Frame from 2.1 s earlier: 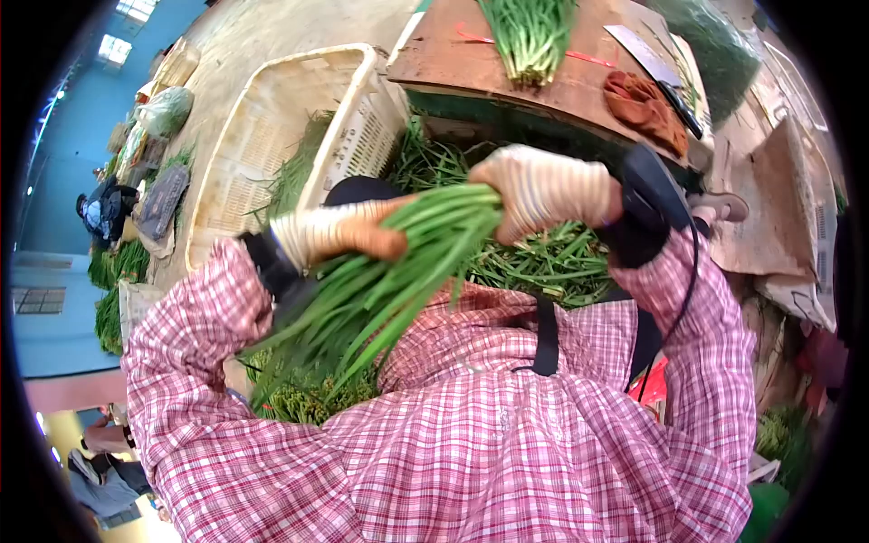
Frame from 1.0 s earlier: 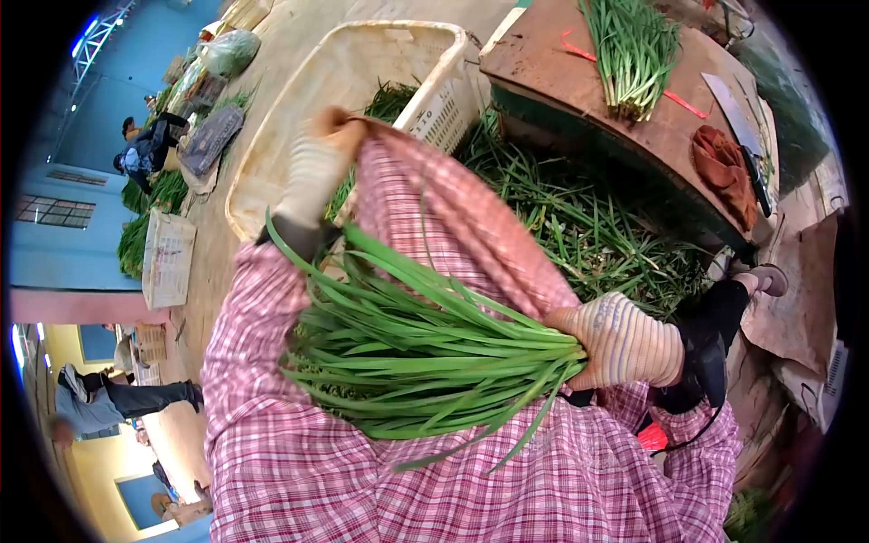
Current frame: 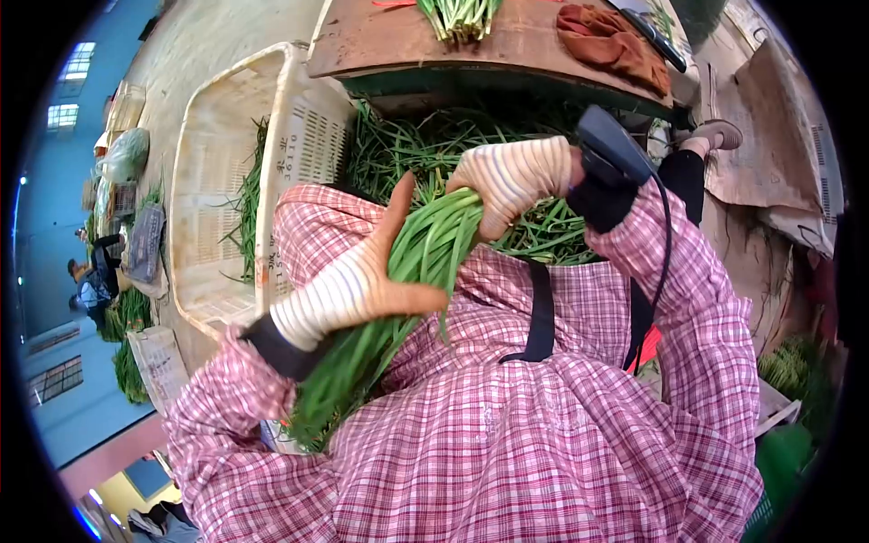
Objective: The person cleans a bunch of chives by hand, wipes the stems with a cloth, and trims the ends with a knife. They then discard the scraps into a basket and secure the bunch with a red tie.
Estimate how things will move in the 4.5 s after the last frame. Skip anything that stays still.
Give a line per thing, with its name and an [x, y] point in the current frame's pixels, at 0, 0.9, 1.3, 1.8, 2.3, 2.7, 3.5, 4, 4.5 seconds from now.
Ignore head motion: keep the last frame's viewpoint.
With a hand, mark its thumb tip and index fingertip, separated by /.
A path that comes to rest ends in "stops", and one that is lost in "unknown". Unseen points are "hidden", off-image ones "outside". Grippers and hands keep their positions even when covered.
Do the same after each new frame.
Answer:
bunch of green chives: [396, 292] [415, 272] [407, 269] [419, 254] [424, 247] [403, 258] [413, 250] [397, 248] [398, 249]
left hand: [449, 305]/[410, 181] [435, 298]/[425, 218] [424, 304]/[423, 226] [425, 301]/[430, 230] [429, 299]/[434, 228] [403, 292]/[420, 247] [418, 281]/[421, 253] [392, 278]/[407, 259] [395, 280]/[403, 261]
right hand: [487, 237]/[469, 223] [479, 189]/[461, 172] [570, 117]/[569, 93] [519, 132]/[516, 119] [541, 129]/[522, 82] [521, 160]/[507, 137] [499, 157]/[501, 153] [556, 110]/[560, 113] [518, 187]/[520, 177]

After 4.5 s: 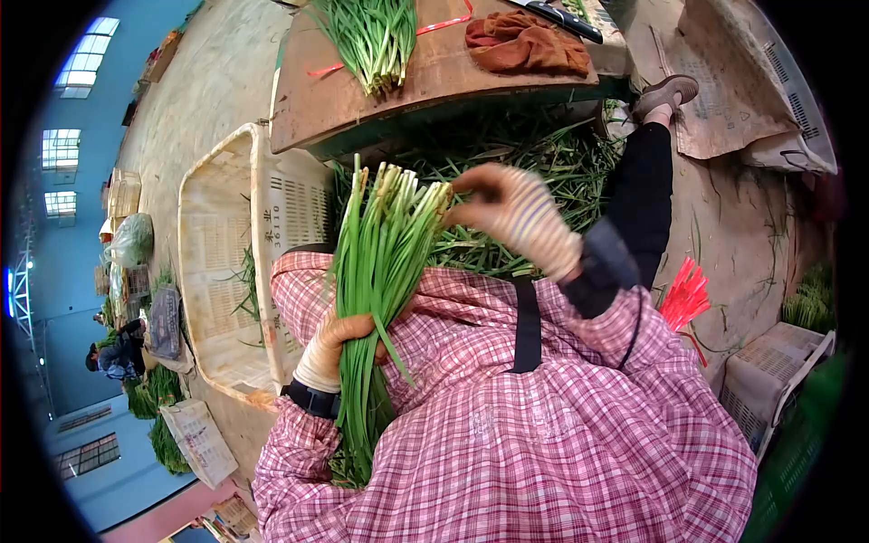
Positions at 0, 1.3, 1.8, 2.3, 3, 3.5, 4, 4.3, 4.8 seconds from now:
bunch of green chives: [367, 292] [381, 289] [376, 301] [343, 302] [359, 288] [365, 284] [348, 276] [367, 270] [359, 277]
left hand: [366, 319]/[376, 302] [389, 320]/[395, 296] [381, 344]/[384, 303] [323, 339]/[324, 281] [333, 313]/[349, 273] [339, 309]/[358, 270] [323, 302]/[345, 263] [350, 300]/[363, 257] [342, 307]/[351, 266]
right hand: [456, 211]/[460, 201] [421, 213]/[424, 201] [443, 185]/[432, 169] [459, 184]/[428, 154] [429, 238]/[420, 219] [434, 244]/[432, 227] [486, 166]/[475, 163] [441, 232]/[423, 213] [516, 180]/[526, 168]

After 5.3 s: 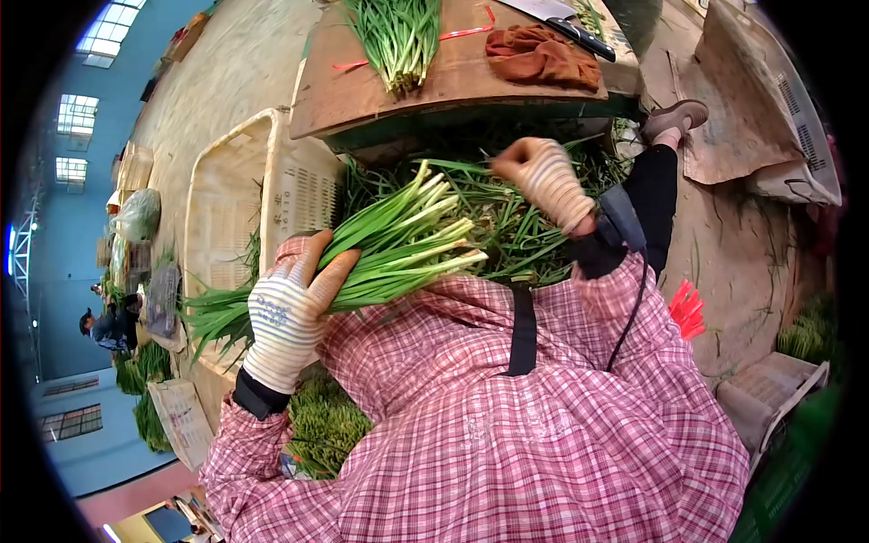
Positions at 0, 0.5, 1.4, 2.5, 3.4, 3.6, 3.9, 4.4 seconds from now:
bunch of green chives: [353, 266] [344, 273] [371, 302] [388, 310] [394, 305] [388, 311] [395, 306] [372, 306]
rust-orange cloth: [540, 57] [540, 57] [540, 57] [426, 241] [451, 206] [515, 162] [472, 206] [504, 184]
left hand: [333, 291]/[353, 250] [341, 315]/[336, 260] [378, 344]/[385, 284] [396, 341]/[411, 289] [396, 345]/[403, 285] [392, 348]/[396, 294] [396, 342]/[400, 295] [377, 338]/[382, 300]
right hand: [492, 166]/[503, 166] [513, 155]/[493, 124] [519, 140]/[514, 117] [452, 221]/[436, 197] [450, 211]/[435, 197] [513, 142]/[499, 135] [462, 192]/[451, 176] [508, 161]/[499, 149]

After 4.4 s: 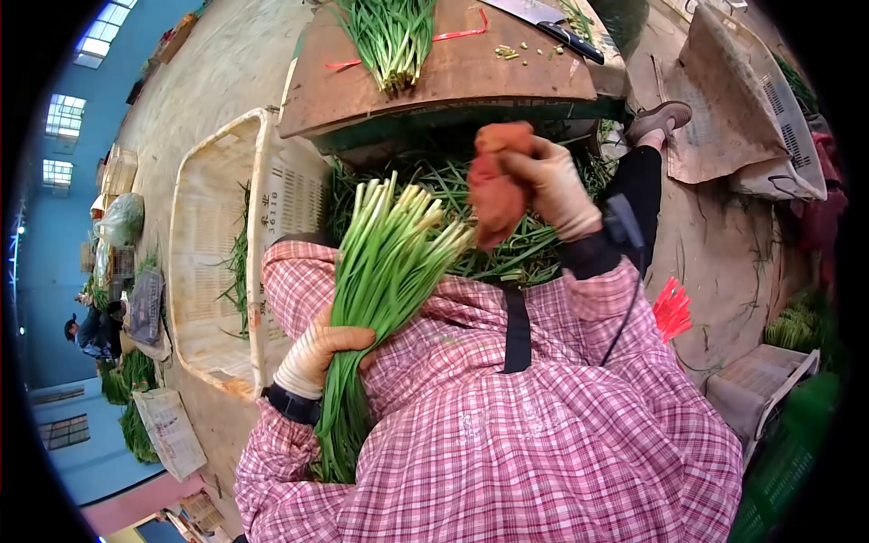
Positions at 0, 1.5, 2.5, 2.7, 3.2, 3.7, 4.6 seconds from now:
bunch of green chives: [367, 301] [376, 294] [361, 285] [356, 290] [377, 301] [388, 308] [387, 301]
rust-orange cloth: [497, 179] [493, 179] [486, 169] [475, 203] [503, 175] [510, 168] [456, 169]
left hand: [373, 333]/[376, 296] [395, 324]/[380, 283] [369, 312]/[373, 293] [371, 323]/[370, 299] [389, 342]/[383, 290] [398, 345]/[392, 293] [390, 344]/[387, 283]
right hand: [502, 157]/[492, 145] [496, 150]/[483, 134] [479, 159]/[470, 126] [480, 161]/[471, 144] [495, 139]/[483, 116] [504, 134]/[481, 115] [462, 199]/[435, 172]

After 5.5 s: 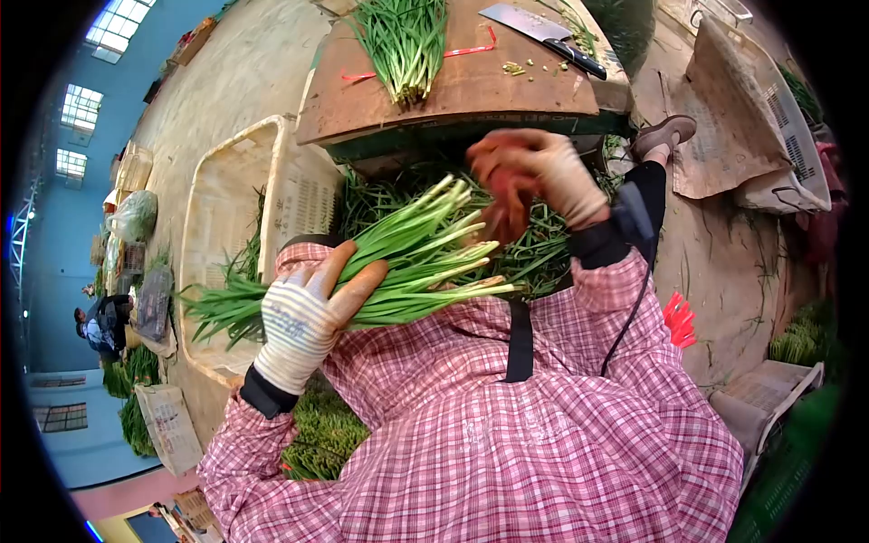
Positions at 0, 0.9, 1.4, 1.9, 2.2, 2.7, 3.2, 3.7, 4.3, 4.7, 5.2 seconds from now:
bunch of green chives: [364, 278] [381, 292] [368, 266] [374, 261] [354, 261] [366, 263] [363, 268] [363, 265] [371, 265] [370, 271] [376, 247]
rust-orange cloth: [505, 190] [481, 246] [490, 234] [507, 243] [531, 193] [560, 156] [560, 169] [572, 168] [456, 251] [514, 203] [504, 219]
left hand: [351, 292]/[382, 263] [362, 305]/[396, 278] [346, 278]/[373, 245] [350, 276]/[379, 244] [334, 278]/[362, 247] [344, 285]/[367, 254] [339, 288]/[363, 258] [339, 284]/[363, 252] [373, 274]/[403, 244] [355, 286]/[375, 250] [343, 259]/[378, 223]
right hand: [498, 148]/[483, 144] [448, 230]/[452, 210] [472, 246]/[456, 221] [458, 241]/[443, 211] [545, 136]/[512, 133] [555, 106]/[528, 90] [564, 123]/[535, 119] [561, 138]/[542, 116] [459, 221]/[449, 201] [537, 178]/[507, 177] [489, 224]/[490, 188]

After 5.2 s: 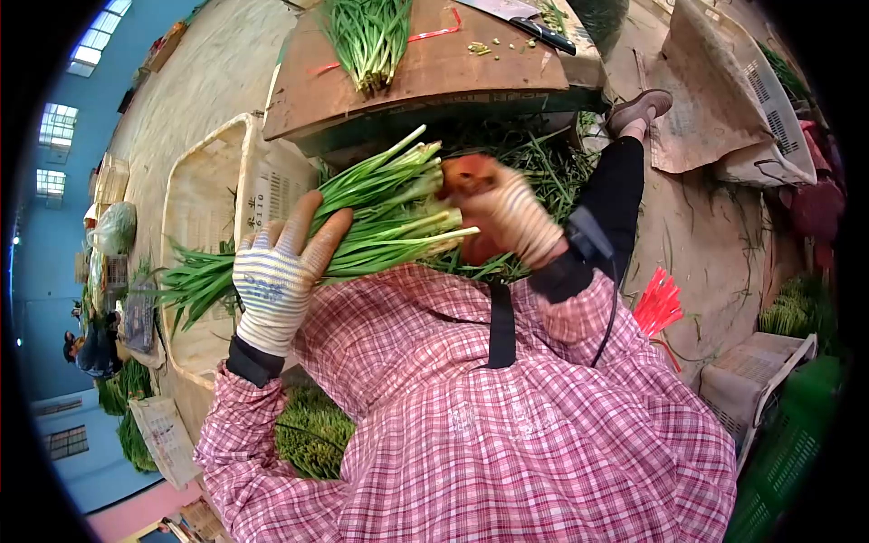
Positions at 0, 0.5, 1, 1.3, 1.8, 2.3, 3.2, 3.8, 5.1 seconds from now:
bunch of green chives: [342, 233] [328, 228] [329, 227] [292, 197] [297, 227] [355, 248] [357, 258] [375, 248] [291, 221]
rust-orange cloth: [471, 197] [436, 194] [471, 195] [501, 147] [508, 135] [474, 176] [502, 109] [512, 60] [512, 60]
left hand: [310, 248]/[342, 209] [314, 243]/[331, 196] [299, 245]/[340, 188] [259, 232]/[280, 167] [305, 245]/[296, 208] [362, 274]/[354, 225] [369, 287]/[361, 240] [400, 289]/[400, 247] [307, 283]/[366, 240]
right hand: [458, 204]/[457, 167] [418, 207]/[398, 179] [458, 227]/[438, 198] [485, 176]/[486, 160] [562, 95]/[509, 82] [487, 142]/[476, 121] [503, 20]/[491, 24] [427, 145]/[382, 119] [402, 407]/[342, 408]

